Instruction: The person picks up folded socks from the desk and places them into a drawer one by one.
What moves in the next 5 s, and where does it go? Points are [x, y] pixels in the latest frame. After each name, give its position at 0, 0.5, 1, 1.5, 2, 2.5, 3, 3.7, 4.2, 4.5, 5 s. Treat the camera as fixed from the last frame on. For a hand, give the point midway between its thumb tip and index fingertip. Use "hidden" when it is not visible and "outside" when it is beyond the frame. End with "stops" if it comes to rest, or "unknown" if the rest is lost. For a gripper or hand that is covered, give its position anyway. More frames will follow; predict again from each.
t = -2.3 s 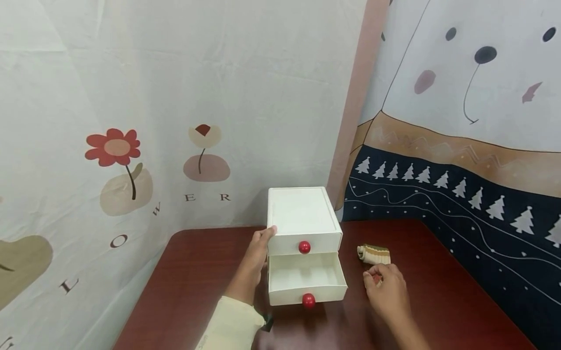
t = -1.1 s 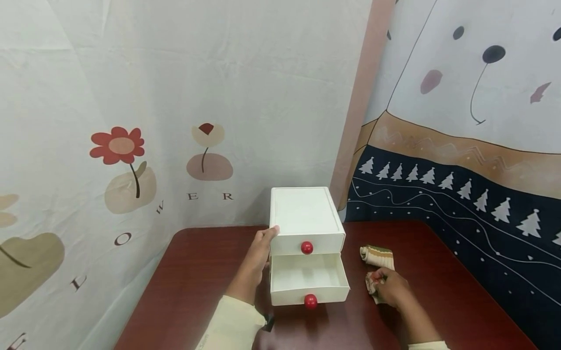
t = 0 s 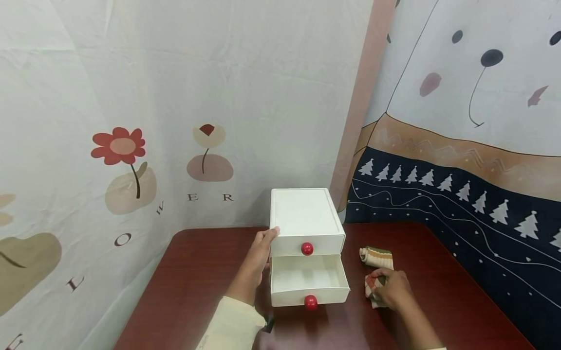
folded argyle sock: [376, 289] [372, 279] [364, 267] [339, 267] [318, 270] [308, 272] [302, 275] [305, 275] [307, 276] [308, 275] [310, 272]
right hand: [366, 286] [364, 275] [359, 262] [333, 261] [311, 264] [302, 265] [294, 271] [302, 272] [305, 272] [307, 271] [308, 281]

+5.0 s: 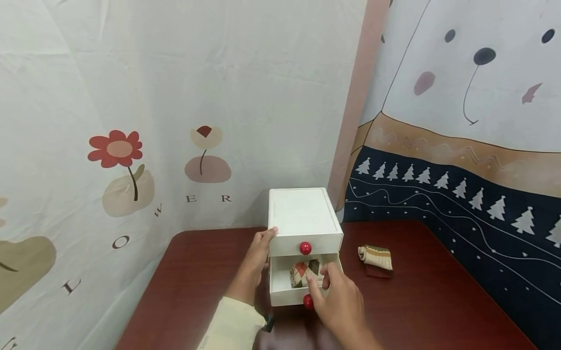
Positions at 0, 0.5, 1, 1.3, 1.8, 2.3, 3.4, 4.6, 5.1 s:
white drawer with red knob: [309, 291] [308, 291] [307, 286] [305, 277] [304, 267] stops
right hand: [306, 280] [299, 311] [300, 305] [297, 293] [296, 280] [296, 276] [293, 283] [296, 283] [297, 299]

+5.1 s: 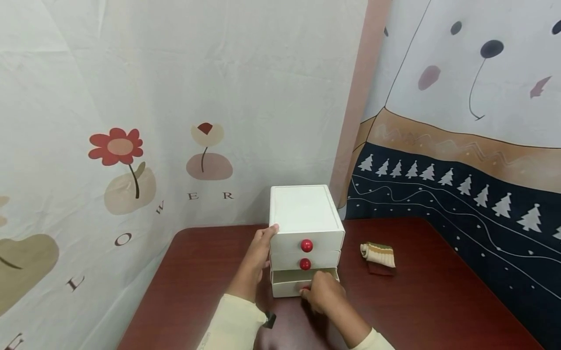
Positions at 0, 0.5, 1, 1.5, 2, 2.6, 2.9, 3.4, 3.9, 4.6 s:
white drawer with red knob: [305, 286] [306, 295] [306, 300] stops
right hand: [298, 297] [300, 306] [300, 314] [300, 317] [311, 318] [337, 291] [358, 268] [375, 256] [369, 249] [364, 254]

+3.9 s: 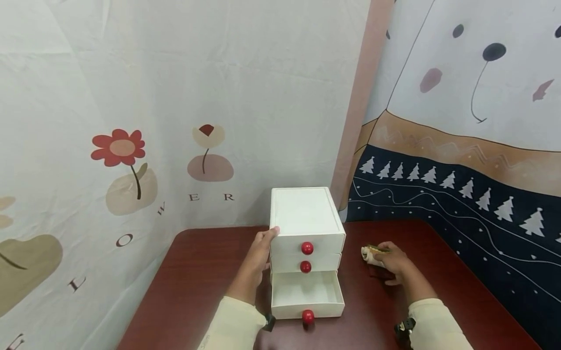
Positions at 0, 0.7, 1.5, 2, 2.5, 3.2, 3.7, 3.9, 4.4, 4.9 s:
folded cream striped sock: [378, 257] [374, 258] [375, 261] [367, 269] [353, 278] [323, 285] [312, 286] [310, 287] [304, 289] [302, 289]
right hand: [370, 252] [365, 257] [367, 257] [358, 266] [345, 274] [317, 280] [306, 281] [304, 283] [299, 286] [298, 287]

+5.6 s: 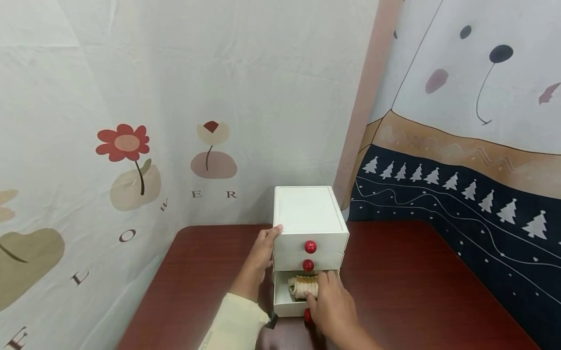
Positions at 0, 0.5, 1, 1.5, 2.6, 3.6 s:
white drawer with red knob: [309, 303] [310, 303] [310, 302] [308, 292] [306, 279] [306, 278]
right hand: [304, 291] [300, 322] [300, 321] [298, 308] [299, 286] [299, 284]

